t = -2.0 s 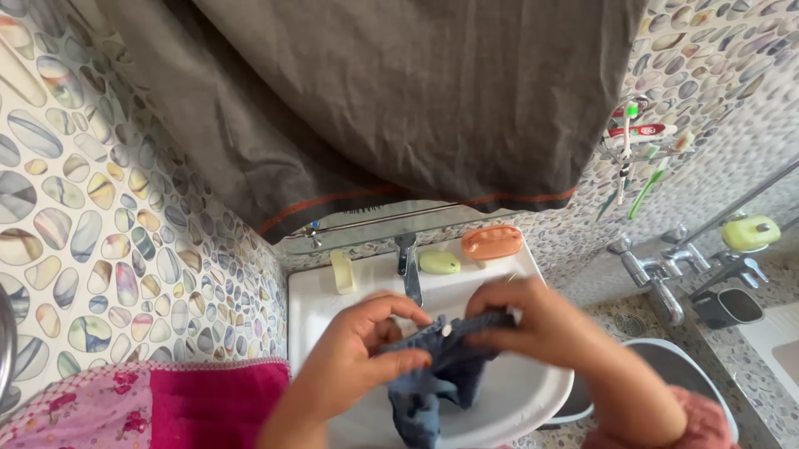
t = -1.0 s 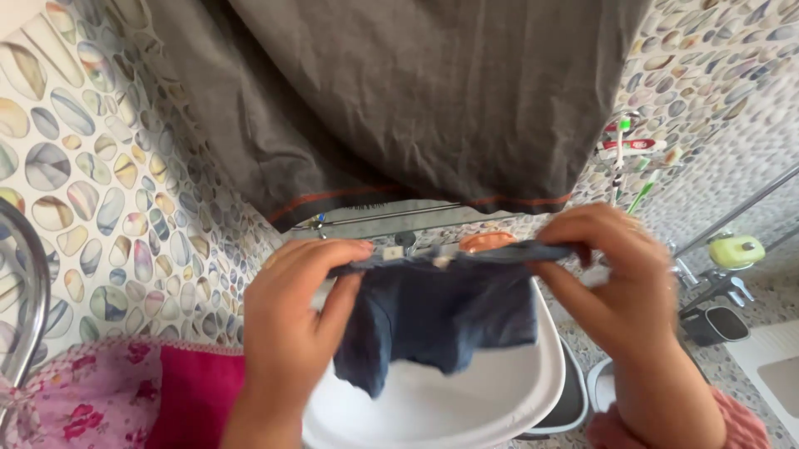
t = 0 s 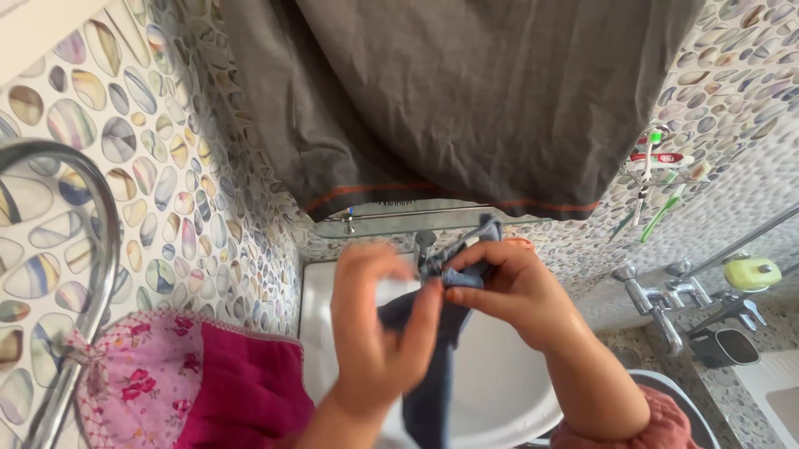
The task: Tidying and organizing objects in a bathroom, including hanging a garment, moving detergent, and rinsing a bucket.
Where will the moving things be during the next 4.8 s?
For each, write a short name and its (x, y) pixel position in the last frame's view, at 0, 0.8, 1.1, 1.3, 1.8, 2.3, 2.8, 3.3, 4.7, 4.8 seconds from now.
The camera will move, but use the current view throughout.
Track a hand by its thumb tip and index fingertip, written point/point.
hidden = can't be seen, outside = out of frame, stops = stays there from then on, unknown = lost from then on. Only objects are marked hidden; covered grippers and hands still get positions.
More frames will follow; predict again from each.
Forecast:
blue polka-dot garment: (437, 331) (474, 370) (505, 405) outside outside hidden hidden hidden hidden hidden
left hand: (431, 284)/(407, 271) (368, 358)/(376, 332) outside outside unknown
right hand: (454, 297)/(448, 275) (513, 302)/(515, 285) (497, 319)/(500, 302) (500, 365)/(491, 346) outside unknown

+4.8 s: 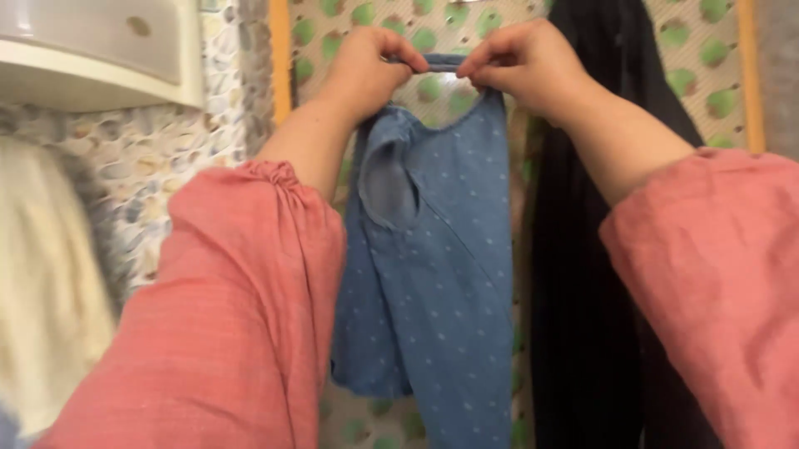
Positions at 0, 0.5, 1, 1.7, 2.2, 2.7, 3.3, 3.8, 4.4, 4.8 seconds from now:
blue polka-dot garment: (437, 249) (460, 213) (451, 206) (480, 223) (508, 176) (505, 134) (505, 134) (505, 134) hidden hidden
left hand: (409, 78)/(423, 72) outside outside (464, 37)/(463, 18) (485, 90)/(481, 52) (436, 253)/(424, 189) outside/(486, 419) outside outside outside

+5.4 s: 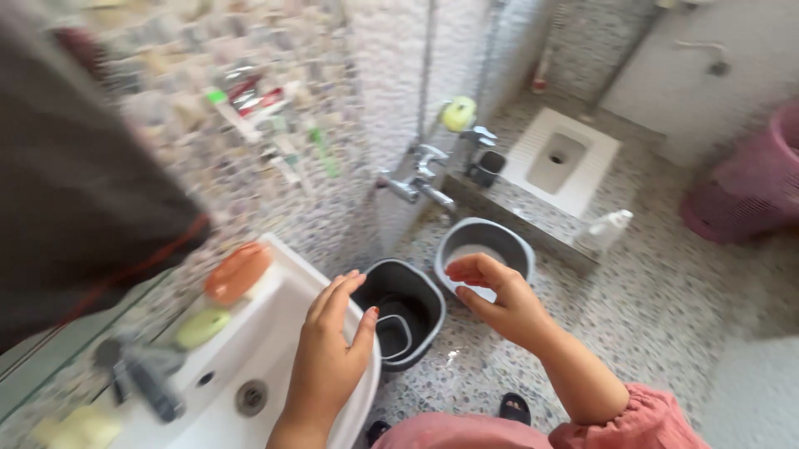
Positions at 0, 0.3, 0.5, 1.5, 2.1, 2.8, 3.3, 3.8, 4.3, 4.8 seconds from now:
white detergent bottle: (604, 232) (604, 232) (604, 232) (604, 232) (604, 232) (604, 232) (604, 226) (605, 229) (666, 147) (700, 31)
left hand: (370, 311)/(359, 278) (511, 284)/(502, 253) (570, 276)/(560, 247) (599, 175)/(591, 155) (652, 157)/(649, 143) (655, 201)/(649, 184) (614, 232)/(608, 217) (611, 227)/(604, 215) (671, 168)/(658, 127) (716, 41)/(698, 14)
right hand: (459, 292)/(453, 272) (590, 287)/(585, 265) (647, 278)/(639, 260) (698, 199)/(691, 187) (714, 191)/(709, 181) (676, 210)/(676, 200) (619, 233)/(617, 214) (624, 229)/(621, 218) (687, 133)/(683, 124) (723, 26)/(724, 7)

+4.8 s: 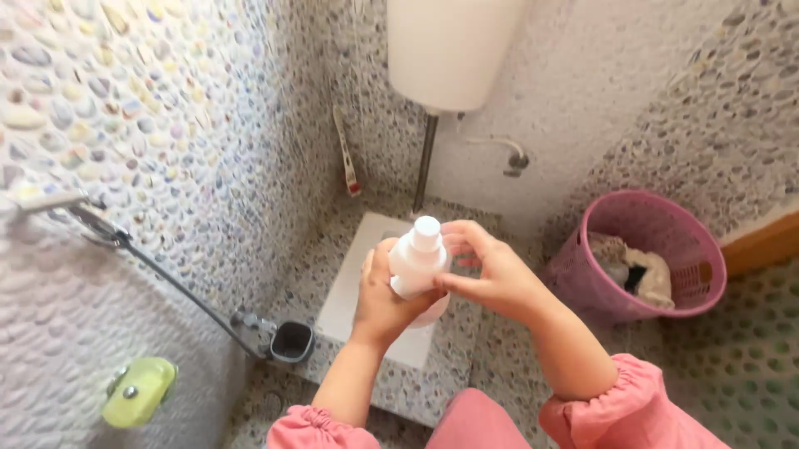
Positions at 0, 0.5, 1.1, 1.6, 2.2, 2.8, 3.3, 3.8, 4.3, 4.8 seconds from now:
white detergent bottle: (419, 264) (360, 176) (327, 80) outside outside outside outside outside outside hidden
left hand: (442, 288)/(405, 244) (377, 186)/(352, 160) (342, 87)/(296, 56) (340, 14)/outside (322, 1)/outside outside outside (304, 33)/(288, 5) (326, 118)/(308, 87) (367, 174)/(349, 145)
right hand: (437, 281)/(437, 233) (371, 204)/(369, 178) (337, 108)/(340, 85) (336, 25)/(353, 5) (327, 4)/outside outside outside (333, 39)/(336, 12) (372, 97)/(372, 76) (425, 144)/(423, 124)

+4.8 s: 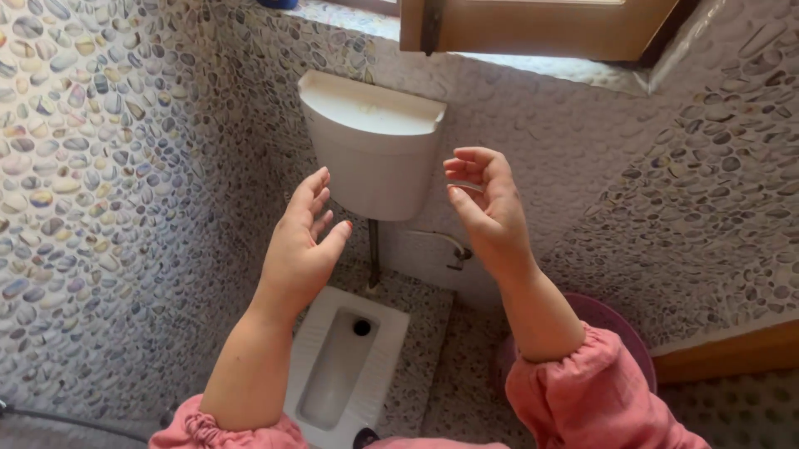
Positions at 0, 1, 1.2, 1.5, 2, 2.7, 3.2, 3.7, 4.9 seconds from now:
left hand: (345, 226)/(323, 171) outside outside unknown
right hand: (455, 190)/(458, 156) outside/(448, 442) outside outside outside outside outside outside unknown

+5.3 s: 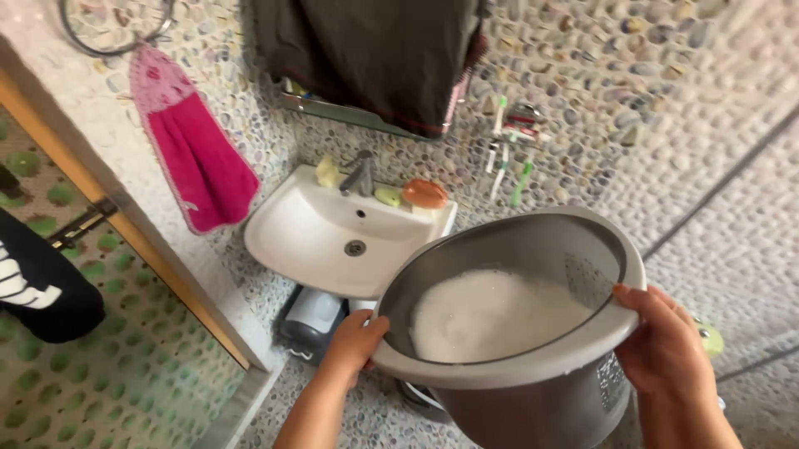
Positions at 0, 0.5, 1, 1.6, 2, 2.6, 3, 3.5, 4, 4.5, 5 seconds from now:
wide light grey bucket: (512, 318) (462, 261) (419, 257) (392, 240) (395, 237) (396, 230) (401, 237) (438, 271) (510, 343) outside outside
left hand: (384, 321)/(384, 321) (360, 283)/(365, 291) (345, 269)/(347, 281) (342, 274)/(347, 284) (351, 287)/(356, 297) (354, 294)/(362, 301) (352, 291)/(368, 296) (361, 290)/(368, 298) (411, 315)/(419, 314) (486, 376)/(485, 368) (491, 412)/(494, 416)
right hand: (634, 290)/(614, 284) (533, 197)/(533, 214) (469, 187)/(462, 192) (402, 149)/(401, 155) (374, 137)/(379, 145) (339, 133)/(346, 142) (383, 152)/(389, 158) (483, 269)/(498, 265) (598, 433)/(608, 429) outside outside

